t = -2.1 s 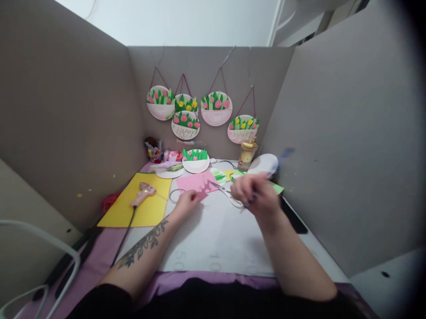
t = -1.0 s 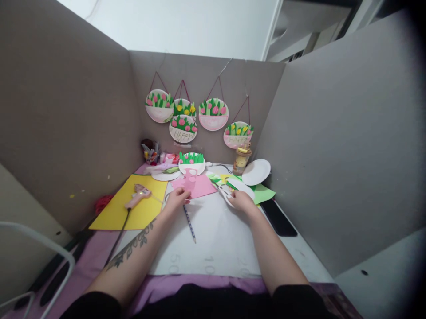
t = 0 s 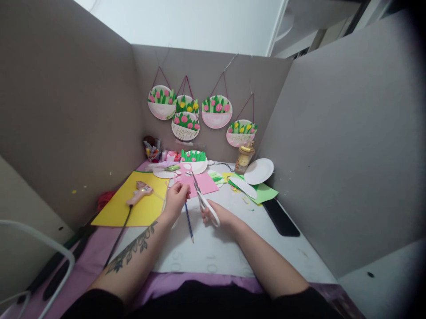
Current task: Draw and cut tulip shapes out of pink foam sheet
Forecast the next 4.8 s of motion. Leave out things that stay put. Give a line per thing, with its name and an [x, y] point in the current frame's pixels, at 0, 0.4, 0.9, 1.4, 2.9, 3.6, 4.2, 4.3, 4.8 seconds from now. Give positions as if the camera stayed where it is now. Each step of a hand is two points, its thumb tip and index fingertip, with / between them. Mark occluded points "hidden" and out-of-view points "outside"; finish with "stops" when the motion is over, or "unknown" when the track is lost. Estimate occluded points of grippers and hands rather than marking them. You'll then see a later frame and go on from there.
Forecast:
cut-up pink foam scrap: [187, 178] [188, 179] [188, 178] [189, 179] [191, 180] [193, 180] [196, 181] stops
right hand: [200, 214]/[202, 211] [200, 212]/[202, 211] [200, 211]/[202, 211] [201, 213]/[202, 211] [205, 217]/[206, 212] [207, 218]/[206, 212] [208, 217]/[207, 213] [208, 217]/[208, 213] [210, 218]/[211, 215]

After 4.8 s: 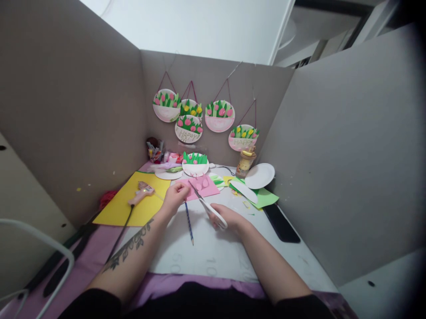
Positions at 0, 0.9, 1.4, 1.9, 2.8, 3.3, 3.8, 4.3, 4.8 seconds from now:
cut-up pink foam scrap: [198, 185] [198, 185] [199, 185] [199, 185] [198, 188] [197, 188] [196, 189] [194, 191] [192, 193]

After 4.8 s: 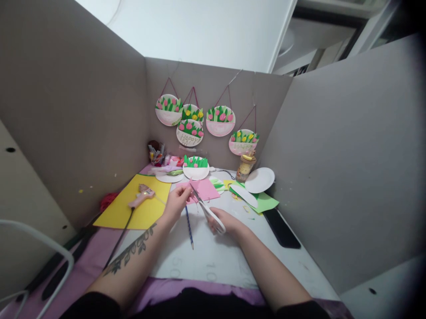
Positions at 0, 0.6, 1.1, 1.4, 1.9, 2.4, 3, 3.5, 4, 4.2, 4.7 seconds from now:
white-handled scissors: [207, 208] [206, 209] [207, 209] [207, 209] [207, 209] [207, 209] [208, 208] [209, 209] [209, 208] [209, 208] [219, 196]
cut-up pink foam scrap: [193, 196] [192, 194] [193, 195] [193, 194] [195, 194] [195, 194] [197, 194] [196, 194] [195, 193] [195, 193] [197, 217]
left hand: [192, 188]/[191, 195] [193, 191]/[192, 198] [192, 191]/[191, 198] [193, 192]/[192, 198] [192, 192]/[192, 197] [192, 193]/[192, 199] [192, 192]/[192, 197] [191, 192]/[190, 197] [193, 190]/[191, 197] [192, 191]/[190, 197] [200, 201]/[204, 199]
right hand: [210, 225]/[209, 220] [208, 225]/[207, 219] [210, 225]/[209, 219] [210, 225]/[209, 219] [210, 225]/[209, 220] [211, 226]/[210, 220] [214, 226]/[212, 220] [215, 227]/[212, 221] [215, 226]/[213, 220] [215, 225]/[213, 221] [209, 208]/[212, 204]

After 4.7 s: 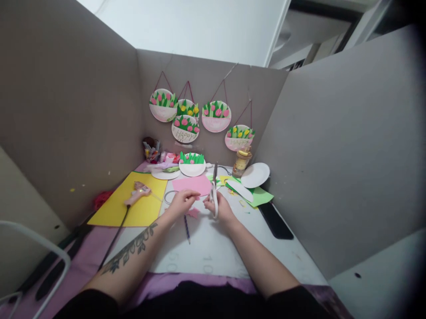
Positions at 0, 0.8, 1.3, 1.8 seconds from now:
left hand: [196, 198]/[200, 195] [205, 199]/[202, 202] [197, 193]/[195, 196] [201, 197]/[198, 198]

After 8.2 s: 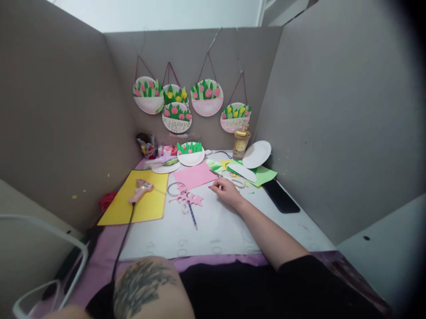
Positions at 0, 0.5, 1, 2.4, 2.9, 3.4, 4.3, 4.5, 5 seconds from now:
cut-up pink foam scrap: [188, 197] [188, 197] [188, 197] [188, 197] [188, 197] [188, 197] [188, 197] [196, 198] [179, 187]

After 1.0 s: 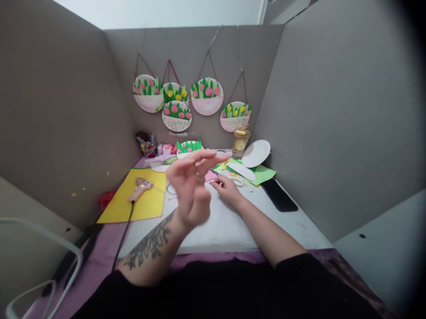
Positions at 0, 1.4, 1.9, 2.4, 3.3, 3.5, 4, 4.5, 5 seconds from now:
blue pencil: [191, 214] [191, 214] [191, 214] [191, 214] [191, 214] [191, 214] [190, 209] [210, 180] [214, 172]
cut-up pink foam scrap: [191, 195] [191, 195] [191, 195] [191, 195] [191, 195] [195, 197] [178, 185] [178, 184] [201, 186]
left hand: [201, 182]/[196, 168] [202, 184]/[201, 187] [200, 183]/[200, 186] [201, 180]/[201, 184] [192, 190]/[195, 188] [195, 196]/[200, 191] [182, 177]/[182, 177] [188, 178]/[185, 175] [197, 183]/[200, 185]

